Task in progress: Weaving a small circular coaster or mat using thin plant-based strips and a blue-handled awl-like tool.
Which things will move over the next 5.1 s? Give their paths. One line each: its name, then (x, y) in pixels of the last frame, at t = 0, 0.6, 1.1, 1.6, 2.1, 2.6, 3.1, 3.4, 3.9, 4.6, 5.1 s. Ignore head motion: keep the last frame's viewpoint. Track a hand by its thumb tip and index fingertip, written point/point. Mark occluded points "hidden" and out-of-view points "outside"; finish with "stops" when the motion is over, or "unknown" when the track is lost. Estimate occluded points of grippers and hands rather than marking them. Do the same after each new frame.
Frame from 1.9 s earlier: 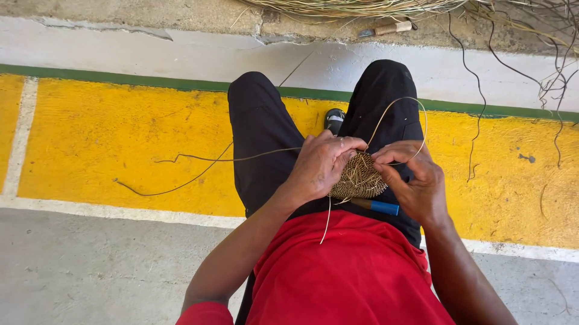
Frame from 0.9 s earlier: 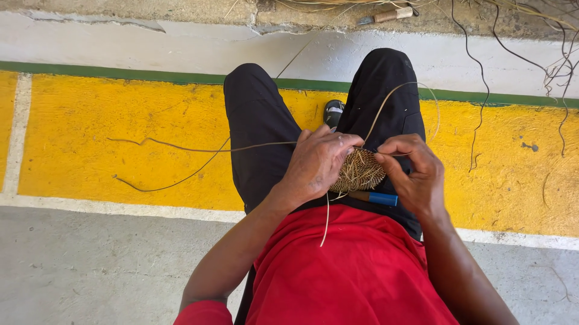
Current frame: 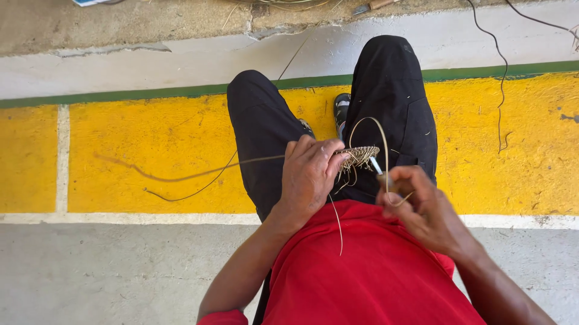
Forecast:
small round woven coaster: (353, 156) (354, 158) (353, 152) (352, 178) (335, 178) (356, 181) (358, 168) (357, 164) (353, 167) (357, 168) (361, 169)
blue-handled awl: (385, 181) (369, 187) (372, 189) (388, 206) stops
left hand: (348, 156)/(342, 143) (349, 157)/(343, 152) (347, 154)/(342, 147) (349, 181)/(342, 174) (342, 192)/(329, 186) (347, 176)/(352, 169) (353, 149)/(362, 144) (353, 145)/(364, 138) (353, 145)/(363, 137) (351, 150)/(361, 145) (355, 149)/(365, 144)
right hand: (385, 195)/(386, 181) (364, 193)/(365, 181) (371, 195)/(371, 180) (374, 191)/(380, 174) (356, 191)/(367, 183) (361, 139)/(365, 158) (573, 125)/(542, 138) (389, 151)/(401, 138) (369, 153)/(372, 151) (368, 98)/(367, 99) (428, 95)/(418, 81)

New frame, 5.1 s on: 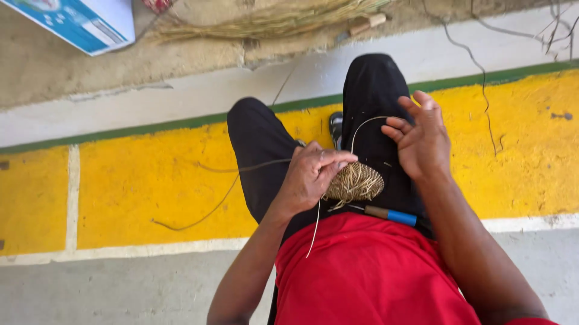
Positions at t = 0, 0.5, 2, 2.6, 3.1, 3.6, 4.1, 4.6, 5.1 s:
right hand: (409, 110)/(399, 98) (342, 94)/(339, 104) (364, 170)/(367, 164) (360, 172)/(357, 165) (362, 113)/(362, 116) (355, 145)/(354, 144) (323, 84)/(335, 94) (386, 197)/(383, 185) (365, 170)/(367, 165)

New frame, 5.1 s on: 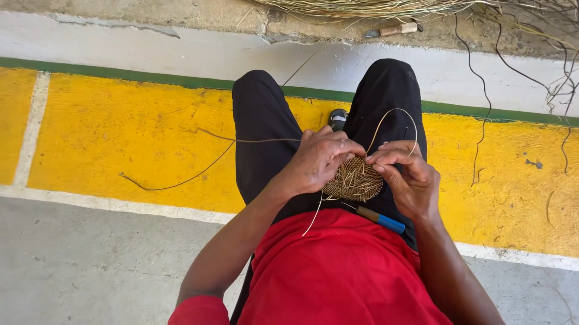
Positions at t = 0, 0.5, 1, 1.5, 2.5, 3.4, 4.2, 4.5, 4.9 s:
small round woven coaster: (354, 179) (350, 178) (351, 183) (355, 190) (358, 185) (356, 181) stops
left hand: (351, 157)/(363, 154) (349, 158)/(364, 151) (347, 163)/(363, 158) (349, 178)/(366, 172) (358, 166)/(369, 166) (352, 160)/(365, 157) (350, 165)/(366, 157) (346, 169)/(365, 157) (349, 170)/(366, 160)
right hand: (375, 168)/(380, 162) (364, 166)/(368, 161) (367, 168)/(370, 163) (365, 173)/(363, 166) (399, 83)/(391, 86) (381, 173)/(388, 163) (367, 172)/(370, 167) stops

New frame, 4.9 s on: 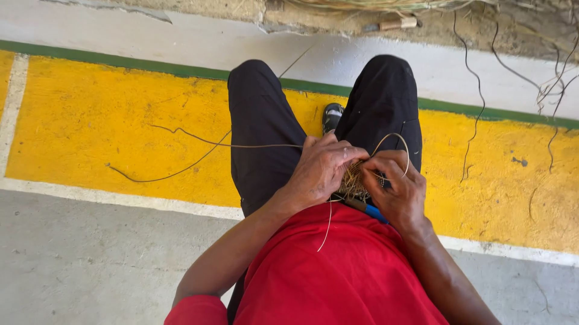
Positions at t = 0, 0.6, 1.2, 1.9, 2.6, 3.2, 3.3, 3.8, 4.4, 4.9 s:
small round woven coaster: (351, 181) (337, 195) (337, 192) (350, 186) (352, 182) (356, 181) (359, 182) (351, 177) (349, 178) (346, 180)
left hand: (346, 168)/(365, 158) (331, 209)/(314, 193) (333, 202)/(320, 189) (345, 176)/(343, 172) (349, 161)/(352, 160) (352, 163)/(357, 163) (353, 163)/(359, 163) (341, 161)/(360, 157) stops
right hand: (362, 172)/(368, 166) (359, 225)/(362, 212) (353, 215)/(362, 205) (361, 177)/(351, 168) (372, 155)/(367, 153) (403, 66)/(398, 67) (429, 41)/(422, 43) (483, 128)/(478, 129) (363, 173)/(372, 170) (359, 168)/(363, 165)

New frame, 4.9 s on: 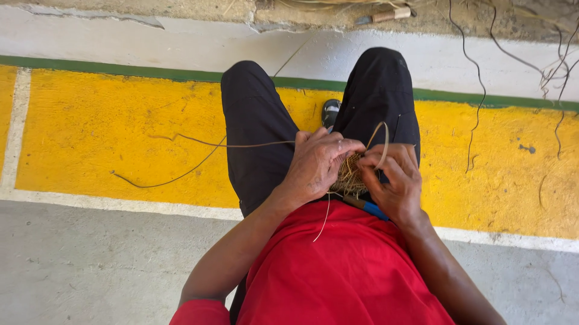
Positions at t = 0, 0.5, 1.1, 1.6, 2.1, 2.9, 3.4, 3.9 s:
small round woven coaster: (349, 174) (344, 147) (353, 146) (353, 151) (352, 148) (351, 149) (339, 147) (349, 143)
blue-handled awl: (365, 206) (367, 206) (369, 171) (367, 179) (366, 172) (367, 177) (373, 161) (374, 169)
left hand: (342, 155)/(362, 146) (332, 135)/(335, 124) (348, 148)/(343, 141) (348, 158)/(348, 149) (346, 154)/(342, 144) (347, 156)/(344, 146) (334, 173)/(326, 166) (349, 142)/(344, 135)
right hand: (363, 161)/(366, 159) (358, 209)/(361, 193) (358, 182)/(357, 157) (357, 189)/(355, 168) (360, 181)/(352, 157) (358, 179)/(349, 159) (369, 161)/(362, 143) (368, 162)/(358, 144)

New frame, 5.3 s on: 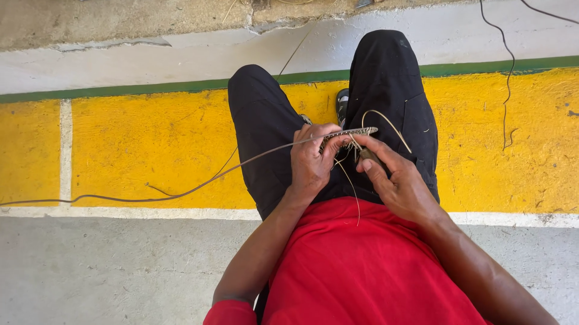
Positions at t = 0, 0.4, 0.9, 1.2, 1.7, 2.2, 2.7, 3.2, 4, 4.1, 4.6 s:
small round woven coaster: (346, 135) (349, 137) (347, 139) (345, 135) (348, 138) (350, 139) (350, 141) (348, 144) (350, 140) (350, 141) (353, 146)
blue-handled awl: (369, 159) (364, 156) (363, 156) (368, 157) (370, 162) (369, 163) (368, 162) (370, 167) (371, 165) (371, 166) (372, 171)
left hand: (347, 136)/(342, 131) (346, 141)/(343, 136) (350, 146)/(344, 137) (345, 137)/(340, 131) (345, 141)/(343, 135) (346, 142)/(343, 137) (346, 146)/(345, 140) (345, 149)/(341, 140) (345, 146)/(344, 138) (346, 146)/(343, 139) (346, 149)/(342, 143)
right hand: (364, 160)/(354, 137) (363, 162)/(355, 141) (364, 161)/(355, 141) (368, 160)/(359, 138) (363, 168)/(358, 144) (362, 164)/(355, 140) (361, 168)/(355, 146) (360, 172)/(354, 145) (361, 169)/(356, 145) (361, 170)/(357, 146) (361, 172)/(356, 150)

